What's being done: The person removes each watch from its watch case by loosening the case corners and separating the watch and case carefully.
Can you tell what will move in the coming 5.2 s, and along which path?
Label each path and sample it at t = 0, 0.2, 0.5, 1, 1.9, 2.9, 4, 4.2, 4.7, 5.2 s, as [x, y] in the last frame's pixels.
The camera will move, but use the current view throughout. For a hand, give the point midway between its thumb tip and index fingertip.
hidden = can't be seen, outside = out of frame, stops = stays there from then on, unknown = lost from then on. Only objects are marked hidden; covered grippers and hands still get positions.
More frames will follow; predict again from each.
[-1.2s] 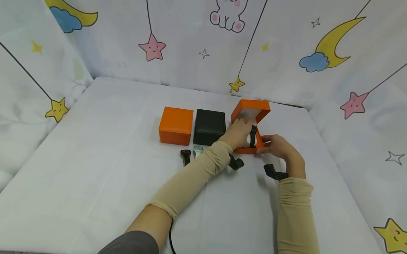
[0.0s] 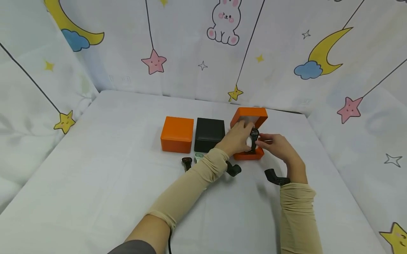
right hand: [259, 139] [258, 139] [256, 139] [258, 136] [255, 137] [253, 134] stops

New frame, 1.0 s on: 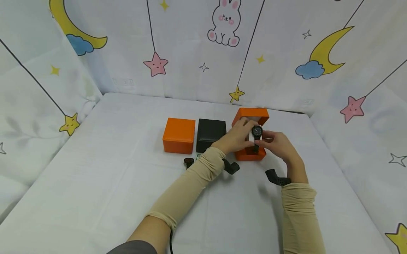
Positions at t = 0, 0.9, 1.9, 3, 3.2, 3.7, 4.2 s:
left hand: [258, 135] [254, 133] [253, 134] [252, 133] stops

